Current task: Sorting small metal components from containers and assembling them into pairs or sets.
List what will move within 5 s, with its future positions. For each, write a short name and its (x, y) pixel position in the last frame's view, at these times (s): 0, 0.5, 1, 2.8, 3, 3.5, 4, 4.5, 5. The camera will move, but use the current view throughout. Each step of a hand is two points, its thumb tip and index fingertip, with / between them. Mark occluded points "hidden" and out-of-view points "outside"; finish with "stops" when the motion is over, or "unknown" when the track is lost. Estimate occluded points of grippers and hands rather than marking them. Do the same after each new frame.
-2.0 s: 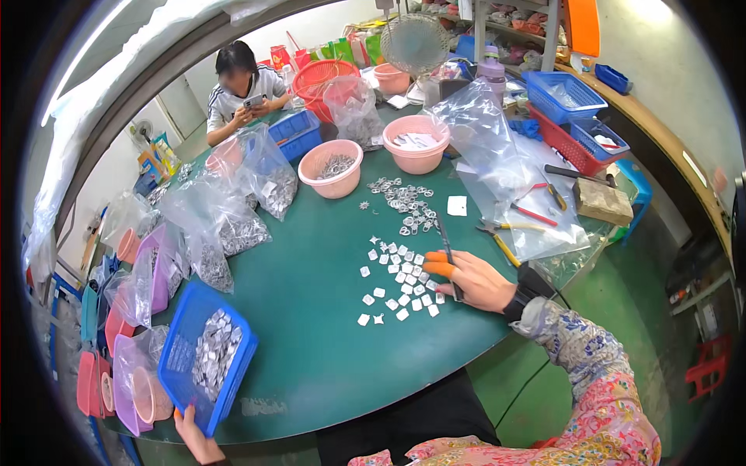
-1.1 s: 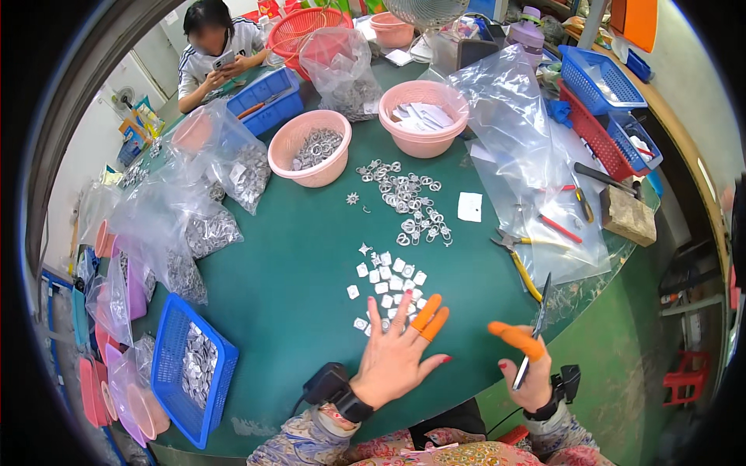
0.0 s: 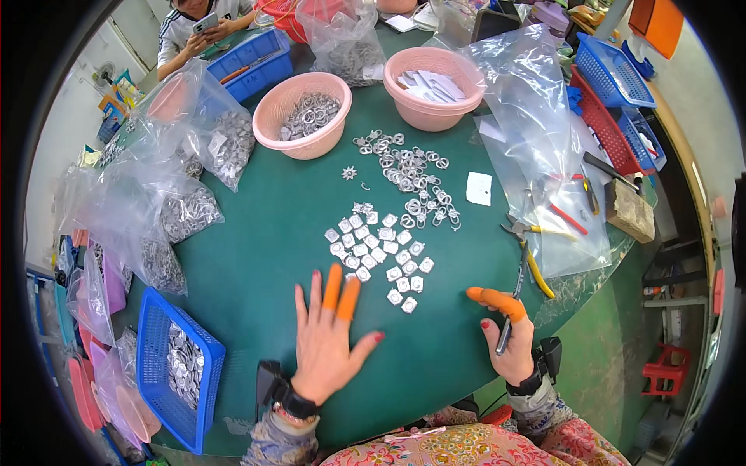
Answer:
black marker pen: (513, 301) (503, 300) (587, 257) (486, 255) (483, 251) (480, 239) (479, 239) (477, 238) (477, 246)
small white paper label: hidden hidden hidden hidden hidden (409, 80) (424, 88) (422, 85) (396, 70)
small group of square metal pieces: (377, 254) (375, 252) (373, 247) (388, 245) stops
left hand: (375, 334)/(351, 282) (413, 371)/(408, 321) (391, 333)/(375, 286) (414, 107)/(413, 102) (420, 96)/(414, 91) (406, 83)/(406, 76) (414, 102)/(409, 98) (412, 95)/(408, 89) (391, 81)/(389, 74)
right hand: (478, 321)/(484, 295) (469, 322)/(470, 297) (573, 279)/(573, 252) (470, 244)/(477, 232) (471, 240)/(474, 228) (463, 227)/(475, 222) stops

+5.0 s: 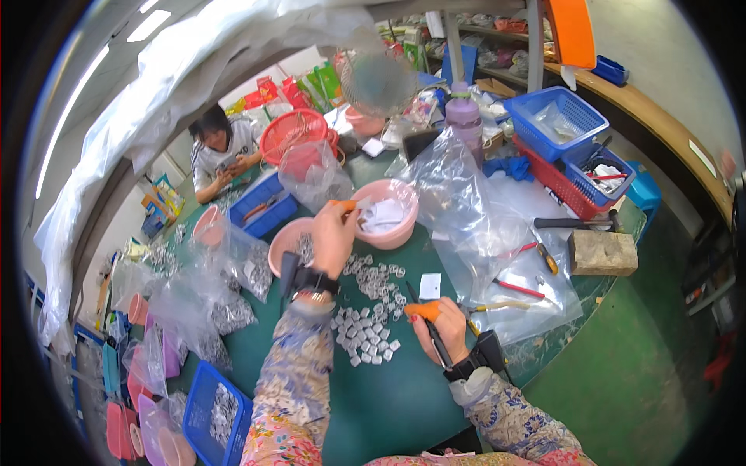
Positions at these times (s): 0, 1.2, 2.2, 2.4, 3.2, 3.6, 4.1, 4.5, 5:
blue plastic basket: (217, 416) (217, 416) (217, 416) (217, 416) (217, 416) (217, 416) (237, 403) (239, 407) (237, 425)
black marker pen: (430, 327) (396, 408) (400, 411) (402, 409) (454, 362) (437, 354) stops
small white paper label: (359, 206) (362, 416) (363, 417) (361, 417) (366, 413) stops
clear plastic bag for square pieces: (148, 363) (148, 363) (148, 363) (148, 363) (148, 363) (148, 363) (148, 363) (148, 363) (166, 347)
heap of square metal pieces: (223, 414) (223, 414) (223, 414) (223, 414) (223, 414) (223, 414) (241, 404) (241, 407) (235, 424)
left hand: (358, 215)/(357, 209) (374, 461)/(363, 434) (373, 460)/(363, 433) (372, 460)/(362, 433) (376, 441)/(365, 420) (263, 459)/(237, 448) (232, 459)/(223, 448) (235, 461)/(238, 451) outside
right hand: (416, 315)/(418, 311) (370, 401)/(383, 404) (372, 403)/(386, 407) (373, 400)/(386, 405) (455, 339)/(445, 326) (465, 320)/(445, 305) (497, 189)/(483, 157) (222, 114)/(231, 98) (182, 356)/(195, 348)

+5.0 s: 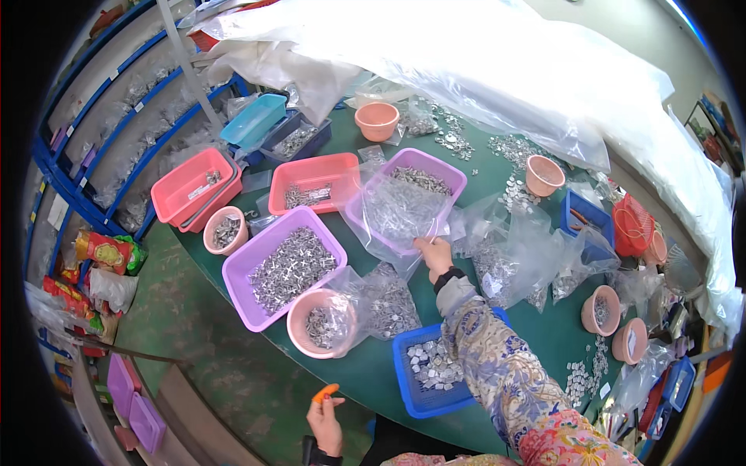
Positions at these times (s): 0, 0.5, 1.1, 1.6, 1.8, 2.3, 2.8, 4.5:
blue plastic basket: (438, 368) (438, 368) (458, 366) (450, 395) (450, 395) (450, 395) (463, 407) (505, 409)
clear plastic bag for square pieces: (399, 217) (458, 345) (410, 316) (458, 285) (434, 278) (430, 310) (433, 331) (471, 348)
heap of square metal pieces: (435, 365) (446, 362) (459, 358) (449, 390) (449, 390) (449, 390) (458, 404) (461, 353)
left hand: (324, 396)/(331, 388) (362, 367)/(345, 330) (356, 349)/(349, 353) (416, 313)/(406, 314) (404, 322)/(398, 317) (407, 362)/(400, 355) (416, 390)/(402, 388) (431, 397)/(417, 404)
right hand: (407, 241)/(418, 240) (515, 307)/(501, 301) (469, 326)/(468, 315) (447, 344)/(468, 323) (457, 320)/(461, 305) (469, 349)/(471, 345) (474, 371)/(480, 368) (514, 375)/(529, 378)

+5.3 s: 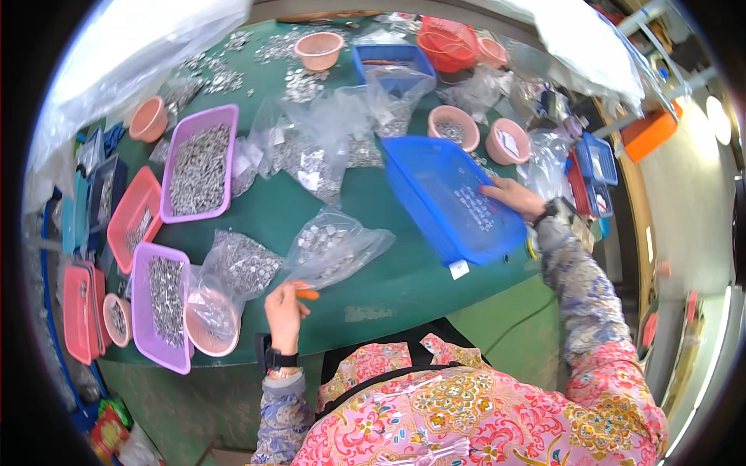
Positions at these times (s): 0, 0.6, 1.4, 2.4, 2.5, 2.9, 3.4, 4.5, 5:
blue plastic basket: (455, 198) (398, 181) stops
small white paper label: (459, 269) (458, 268) (363, 328) (320, 266) (320, 266) (328, 270) hidden hidden hidden
clear plastic bag for square pieces: (333, 249) (330, 277) (333, 271) (333, 278) (339, 279) (338, 261) (329, 253) (271, 160) (271, 160)
clear plastic bag for metal links: (237, 270) (237, 270) (237, 270) (237, 270) (237, 270) (237, 270) (237, 270) (236, 266) (253, 290)
heap of square metal pieces: (321, 245) (313, 255) (316, 261) (316, 261) (316, 261) (325, 261) (347, 282) hidden hidden
heap of oval metal links: (246, 266) (246, 266) (246, 266) (246, 266) (246, 266) (246, 266) (246, 266) (245, 262) (281, 286)
left hand: (291, 282)/(309, 286) (303, 326)/(303, 330) (336, 328)/(343, 334) (357, 346)/(338, 333) (343, 347)/(316, 312) (352, 286)/(353, 277) (351, 301)/(326, 273) (234, 275)/(231, 272) (236, 290)/(242, 285)
right hand: (481, 189)/(476, 192) (446, 288)/(452, 269) (383, 336)/(361, 325) (385, 310)/(368, 299) (403, 319)/(393, 306) (390, 273)/(392, 254) (350, 263)/(340, 248) (309, 243)/(313, 226) (332, 128)/(323, 132)

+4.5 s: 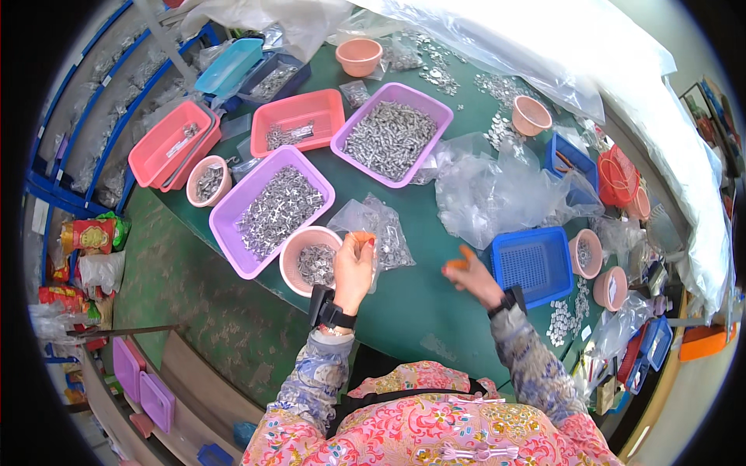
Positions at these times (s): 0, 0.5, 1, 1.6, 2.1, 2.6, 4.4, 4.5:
blue plastic basket: (532, 266) (532, 266) (528, 268) (598, 370) stops
clear plastic bag for metal links: (375, 235) (401, 273) (418, 320) (418, 279) (429, 279) (444, 334) (516, 336) (523, 335)
heap of oval metal links: (386, 239) (404, 281) (422, 325) (430, 292) (441, 290) (460, 348) (435, 289) (435, 289)
left hand: (372, 242)/(371, 238) (397, 265)/(403, 263) (420, 287)/(425, 291) (430, 260)/(436, 234) (429, 316)/(429, 315) (456, 278)/(455, 281) (448, 358)/(453, 357) (435, 355)/(438, 353)
right hand: (446, 265)/(451, 253) (520, 194)/(509, 190) (521, 303)/(508, 316) (573, 392)/(561, 392) (539, 364)/(535, 360) (463, 354)/(467, 331) (555, 334)/(551, 325) (569, 330)/(563, 321)

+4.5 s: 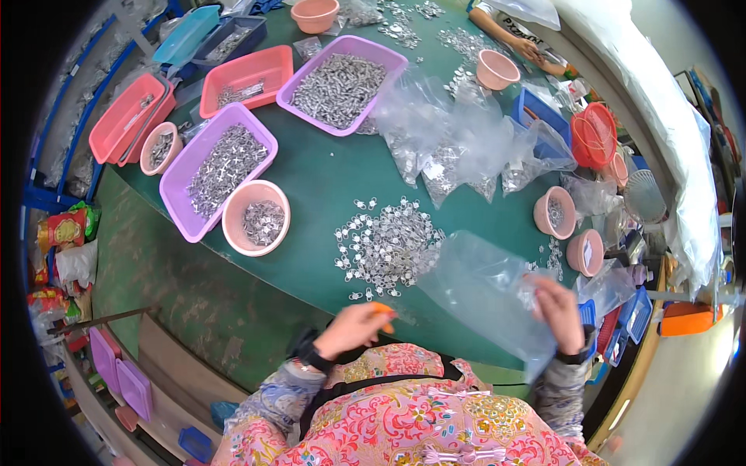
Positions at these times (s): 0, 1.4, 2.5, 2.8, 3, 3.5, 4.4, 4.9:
clear plastic bag for metal links: (487, 296) (524, 183) stops
heap of oval metal links: (386, 246) (386, 246) (386, 246) (386, 246) (384, 244) (405, 229) (418, 225) (418, 234)
left hand: (389, 317)/(394, 316) (357, 323)/(355, 315) (357, 300)/(356, 292) (371, 330)/(373, 322) (351, 350)/(360, 339) (403, 268)/(389, 224) (393, 250)/(387, 216) (330, 419)/(337, 393)
right hand: (538, 292)/(532, 281) (456, 328)/(471, 308) (444, 318)/(455, 296) (445, 310)/(463, 286) (396, 279)/(407, 245) (443, 261)/(447, 242) (433, 278)/(451, 254) (485, 442)/(501, 439)

